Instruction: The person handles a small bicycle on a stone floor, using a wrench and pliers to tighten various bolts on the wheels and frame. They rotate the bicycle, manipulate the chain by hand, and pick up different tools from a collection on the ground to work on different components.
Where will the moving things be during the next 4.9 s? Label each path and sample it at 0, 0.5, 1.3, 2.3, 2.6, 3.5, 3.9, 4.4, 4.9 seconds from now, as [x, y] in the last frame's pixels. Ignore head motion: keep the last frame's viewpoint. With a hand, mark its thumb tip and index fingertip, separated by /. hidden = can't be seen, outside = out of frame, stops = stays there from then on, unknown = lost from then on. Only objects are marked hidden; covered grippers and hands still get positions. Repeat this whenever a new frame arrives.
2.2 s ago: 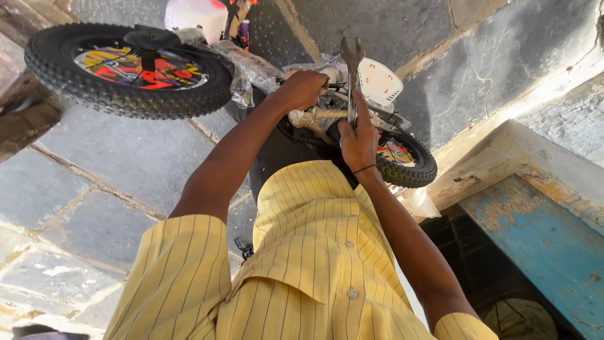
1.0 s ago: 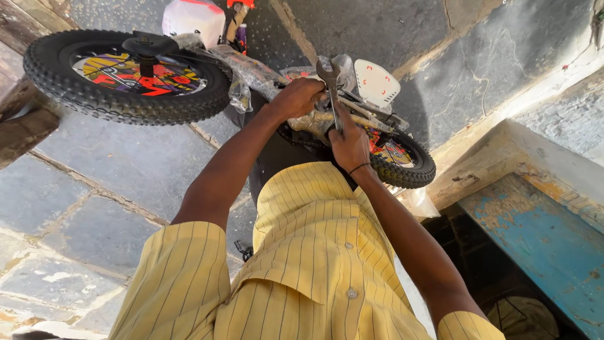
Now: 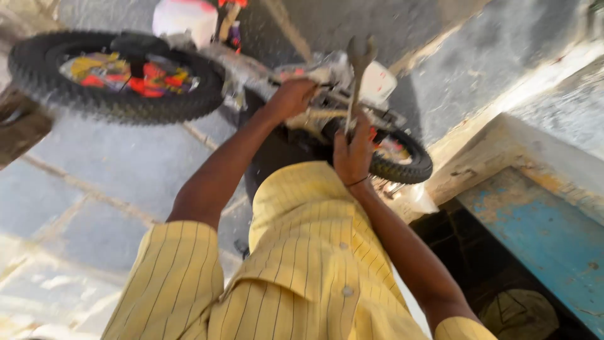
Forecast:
large open-ended wrench: [356, 85] [328, 96] [328, 98] [333, 98] [327, 97] [371, 96] [325, 105] [322, 116] [364, 107]
left hand: [311, 102]/[312, 100] [319, 96]/[315, 95] [319, 96]/[319, 94] [316, 100]/[315, 97] [313, 98]/[319, 94] [309, 103]/[316, 99] [310, 105]/[315, 101] [305, 108]/[316, 101] [306, 59]/[301, 57]
right hand: [338, 133]/[351, 106] [331, 131]/[338, 105] [332, 129]/[340, 104] [338, 125]/[348, 104] [340, 123]/[347, 101] [342, 124]/[352, 108] [334, 127]/[346, 110] [333, 129]/[346, 112] [352, 139]/[363, 122]

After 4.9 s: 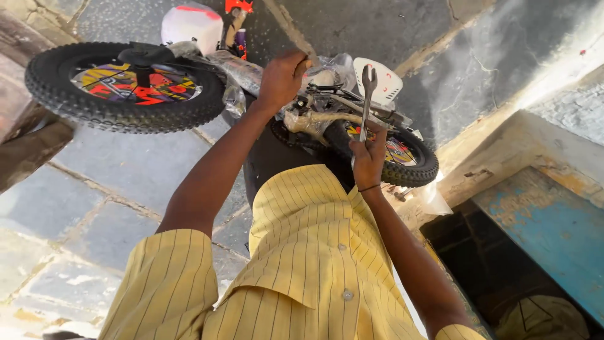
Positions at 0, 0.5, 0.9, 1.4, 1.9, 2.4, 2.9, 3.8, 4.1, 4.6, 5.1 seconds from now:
small bicycle with colorful wheels: [259, 83] [268, 85] [272, 89] [276, 88] [269, 94] [268, 94] [271, 98] [261, 77] [262, 76] stops
large open-ended wrench: [366, 109] [373, 109] [376, 107] [380, 108] [378, 113] [379, 111] [377, 109] [348, 111] [335, 89] [324, 90] [334, 82]
left hand: [305, 63]/[300, 61] [257, 77]/[255, 77] [284, 136]/[292, 136] [281, 119]/[287, 124] [257, 109]/[264, 107] [271, 100]/[274, 104] [305, 137]/[311, 136] [315, 90]/[307, 87] [312, 90]/[305, 88] [309, 89]/[306, 87] [307, 79]/[307, 84]
right hand: [355, 143]/[365, 124] [363, 149]/[373, 128] [367, 145]/[377, 124] [372, 150]/[382, 127] [370, 146]/[381, 124] [372, 146]/[383, 124] [369, 143]/[380, 122] [339, 144]/[353, 123] [327, 126]/[340, 100] [323, 121]/[332, 96] [324, 121]/[338, 101]

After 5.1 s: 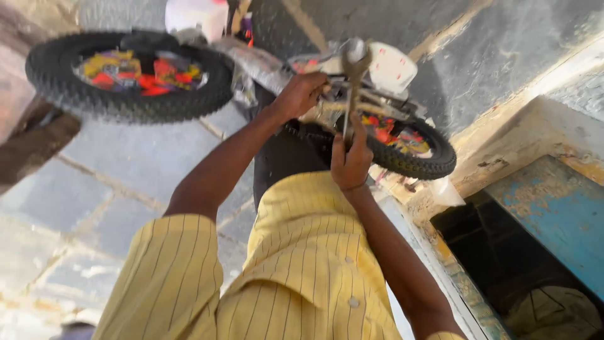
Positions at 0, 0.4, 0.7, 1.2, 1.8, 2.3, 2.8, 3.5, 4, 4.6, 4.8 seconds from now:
large open-ended wrench: [352, 94] [334, 97] [335, 105] [348, 94] [356, 82] [349, 90] [338, 106] [351, 104] [365, 91] [361, 93] [363, 98]
left hand: [321, 87]/[321, 92] [324, 91]/[323, 90] [322, 95]/[323, 93] [327, 87]/[321, 89] [326, 90]/[325, 88] [324, 88]/[324, 86] [323, 88]/[325, 85] [318, 92]/[332, 81] [324, 91]/[328, 85] [328, 85]/[323, 84] [323, 87]/[323, 84]
right hand: [340, 135]/[356, 115] [334, 130]/[344, 106] [337, 132]/[349, 111] [337, 133]/[351, 109] [338, 122]/[348, 98] [338, 128]/[354, 112] [339, 137]/[349, 135] [345, 137]/[352, 134] [347, 135]/[352, 131] [344, 130]/[350, 131] [345, 128]/[352, 127]

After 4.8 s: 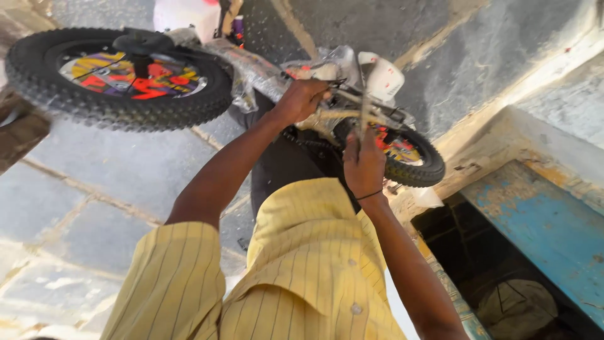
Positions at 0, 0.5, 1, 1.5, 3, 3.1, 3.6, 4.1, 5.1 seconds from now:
large open-ended wrench: [365, 106] [347, 112] [350, 113] [350, 114] [355, 113] [385, 105] [379, 109] [340, 101] [386, 203]
left hand: [324, 93]/[324, 90] [321, 91]/[325, 89] [322, 92]/[330, 85] [323, 92]/[326, 89] [320, 90]/[328, 86] [317, 93]/[329, 86] [315, 91]/[327, 86] [325, 124]/[330, 124] [260, 135]/[279, 131]
right hand: [347, 135]/[354, 134] [344, 142]/[349, 141] [347, 138]/[352, 140] [348, 140]/[349, 141] [349, 139]/[352, 140] [350, 134]/[352, 135] [347, 133]/[346, 135] [329, 129]/[330, 126] [372, 218]/[374, 218]

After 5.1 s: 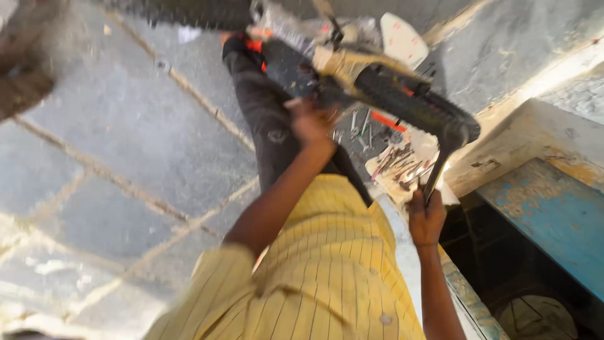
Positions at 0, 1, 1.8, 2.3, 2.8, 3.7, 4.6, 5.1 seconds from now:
small bicycle with colorful wheels: [307, 49] [297, 35] [375, 90] stops
large open-ended wrench: [438, 170] [402, 194] [343, 164] [361, 143] stops
metal tongue-and-groove pliers: hidden [323, 147] [323, 147] [323, 147] [317, 148] [356, 165] [330, 120] [381, 131]
left hand: [293, 98]/[312, 96] [358, 51]/[345, 12] [269, 130]/[269, 105] [290, 117]/[287, 103] [320, 77]/[317, 71] [391, 166]/[383, 168] [386, 94]/[378, 91] [402, 79]/[396, 80]
right hand: [417, 189]/[418, 190] [383, 215]/[382, 215] [318, 175]/[316, 176] [335, 158]/[336, 163] [326, 159]/[333, 162] [382, 188]/[376, 188] [372, 126]/[369, 115] [410, 133]/[408, 123]

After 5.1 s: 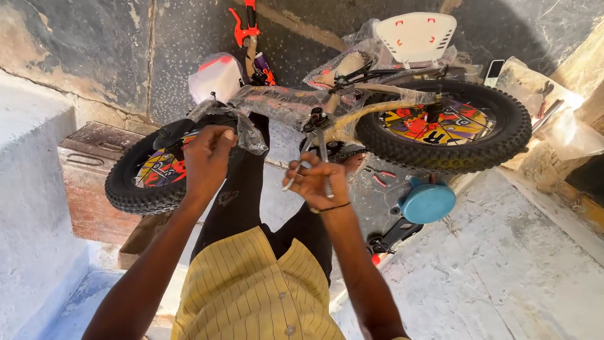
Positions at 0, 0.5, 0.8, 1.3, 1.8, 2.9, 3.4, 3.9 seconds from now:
small bicycle with colorful wheels: [304, 109] [304, 109] [304, 109] [304, 95] [309, 93] [310, 87] [295, 81] [294, 92]
metal tongue-and-groove pliers: [322, 156] [325, 155] [315, 151] [287, 141] [330, 128] [352, 182] [440, 259] [414, 233]
left hand: [231, 132]/[233, 132] [233, 156]/[232, 149] [245, 171]/[245, 165] [249, 181]/[251, 179] [255, 184]/[255, 183] [296, 118]/[302, 110] [280, 128]/[306, 122] [305, 142]/[344, 144]
right hand: [310, 169]/[303, 157] [313, 159]/[296, 145] [298, 156]/[294, 142] [280, 140]/[279, 127] [324, 139]/[299, 128] [335, 222]/[320, 196] [408, 278]/[407, 257] [400, 266]/[406, 263]

